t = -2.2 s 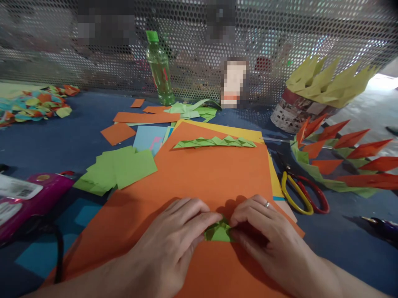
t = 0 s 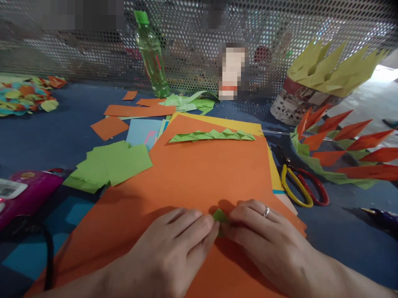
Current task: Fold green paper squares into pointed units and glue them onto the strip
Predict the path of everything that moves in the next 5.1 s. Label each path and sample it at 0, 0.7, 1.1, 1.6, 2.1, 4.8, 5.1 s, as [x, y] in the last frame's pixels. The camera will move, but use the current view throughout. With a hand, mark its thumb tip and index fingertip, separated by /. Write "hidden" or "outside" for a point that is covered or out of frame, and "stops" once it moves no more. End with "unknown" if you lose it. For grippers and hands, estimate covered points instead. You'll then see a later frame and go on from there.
folded green paper unit: [220, 220] [221, 224] [221, 226] [222, 224] [221, 231] outside outside
green pointed paper strip: [212, 136] [212, 136] [212, 136] [212, 136] [212, 136] [189, 209] [186, 209]
dark blue glue gun: [387, 220] [387, 220] [387, 220] [387, 220] [387, 220] outside [348, 246]
left hand: [205, 238]/[220, 227] [201, 244]/[215, 232] [191, 240]/[210, 233] [209, 250]/[222, 241] [203, 246]/[219, 240] [234, 212]/[225, 211] [244, 216]/[231, 207]
right hand: [234, 234]/[224, 237] [239, 235]/[227, 233] [251, 233]/[232, 231] [253, 235]/[235, 238] [248, 232]/[233, 235] [374, 279]/[339, 258] [338, 281]/[320, 275]

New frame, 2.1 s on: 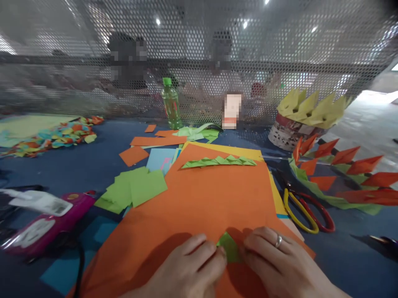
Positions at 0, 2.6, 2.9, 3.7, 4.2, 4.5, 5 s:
folded green paper unit: [229, 248] outside stops
green pointed paper strip: [219, 162] [201, 228] [198, 228] [191, 220] stops
dark blue glue gun: [390, 247] outside [373, 287] [346, 277] [341, 280] [342, 282] [348, 281]
left hand: [213, 266]/[228, 265] [240, 234]/[232, 232] [250, 238]/[237, 229] [247, 236]/[239, 230] [246, 239]/[240, 234] [245, 236]/[240, 233] [243, 233]/[239, 230]
right hand: [255, 254]/[242, 260] outside/[354, 291] outside [325, 287]/[315, 283] [321, 285]/[313, 283] [320, 283]/[314, 281] [322, 284]/[316, 277]

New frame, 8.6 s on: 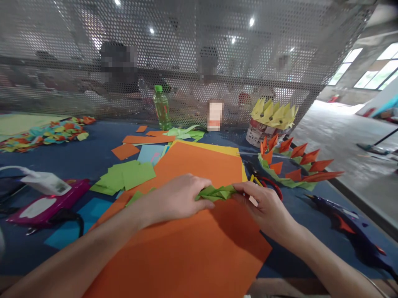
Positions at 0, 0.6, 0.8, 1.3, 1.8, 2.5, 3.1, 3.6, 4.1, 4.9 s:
folded green paper unit: [224, 193] [224, 193] [224, 193] [224, 194] [222, 196] [222, 195] [224, 197] [228, 202] [231, 204] [232, 210]
green pointed paper strip: [175, 196] [175, 196] [175, 196] [177, 197] [179, 197] [179, 196] [179, 196] [185, 198] [188, 201] [188, 205]
left hand: [214, 203]/[205, 202] [216, 204]/[205, 203] [215, 203]/[206, 203] [218, 199]/[203, 204] [216, 192]/[200, 204] [210, 191]/[200, 204] [208, 194]/[201, 205] [207, 202]/[205, 211] [217, 207]/[207, 214] [212, 210]/[204, 217]
right hand: [235, 194]/[228, 194] [236, 197]/[229, 195] [235, 196]/[228, 195] [236, 197]/[229, 196] [236, 196]/[228, 197] [237, 197]/[228, 197] [232, 202]/[230, 201] [226, 206]/[222, 207] [230, 206]/[226, 211] [228, 213]/[225, 214]

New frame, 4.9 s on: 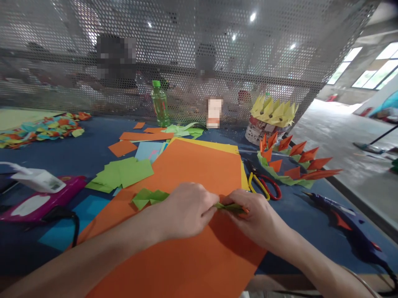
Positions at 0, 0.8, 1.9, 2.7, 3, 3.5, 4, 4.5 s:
green pointed paper strip: [187, 203] [188, 201] [183, 156] [194, 153] [197, 157] stops
green paper square: [136, 171] [136, 171] [136, 171] [136, 171] [138, 171] [140, 170] [139, 170] [159, 182]
left hand: [211, 208]/[202, 215] [205, 206]/[204, 212] [210, 162]/[208, 155] [213, 156]/[212, 150] [206, 145]/[205, 140] [148, 170]/[148, 162] [142, 169]/[140, 161] [166, 171]/[165, 168]
right hand: [227, 210]/[223, 212] [232, 208]/[234, 218] [235, 197]/[234, 178] [232, 203]/[227, 186] [234, 203]/[228, 187] [233, 209]/[223, 194] stops

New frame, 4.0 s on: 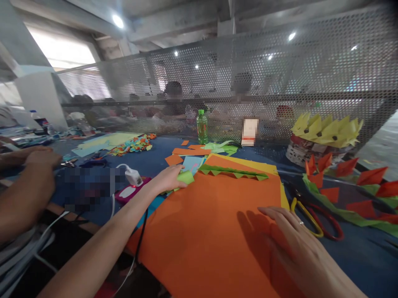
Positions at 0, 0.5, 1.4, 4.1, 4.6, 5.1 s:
green paper square: [185, 178] [202, 189] [235, 211] [236, 229] stops
left hand: [186, 177]/[185, 171] [206, 181]/[205, 178] [227, 225]/[226, 234] unknown
right hand: [272, 231]/[261, 212] [270, 232]/[260, 214] [254, 242]/[238, 227] [248, 235]/[251, 218] [249, 240]/[248, 214] [260, 244]/[250, 215]

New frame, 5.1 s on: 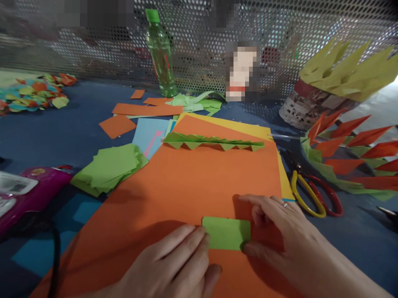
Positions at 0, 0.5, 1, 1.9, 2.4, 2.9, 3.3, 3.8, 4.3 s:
green paper square: [226, 233] [226, 233] [227, 233] [225, 232] [225, 232] [226, 233] [226, 235] [228, 252] [222, 237]
left hand: [213, 259]/[211, 250] [215, 264]/[216, 260] [233, 277]/[227, 252] [208, 263]/[211, 270] [208, 262]/[204, 270] [209, 255]/[207, 266] [212, 262]/[211, 257] [223, 267]/[226, 270] [223, 237]/[226, 223]
right hand: [254, 234]/[244, 205] [255, 234]/[243, 204] [258, 233]/[242, 205] [262, 235]/[242, 215] [258, 233]/[240, 223] [260, 241]/[242, 233] [242, 230]/[238, 237] [241, 246]/[247, 254] [313, 189]/[316, 190]

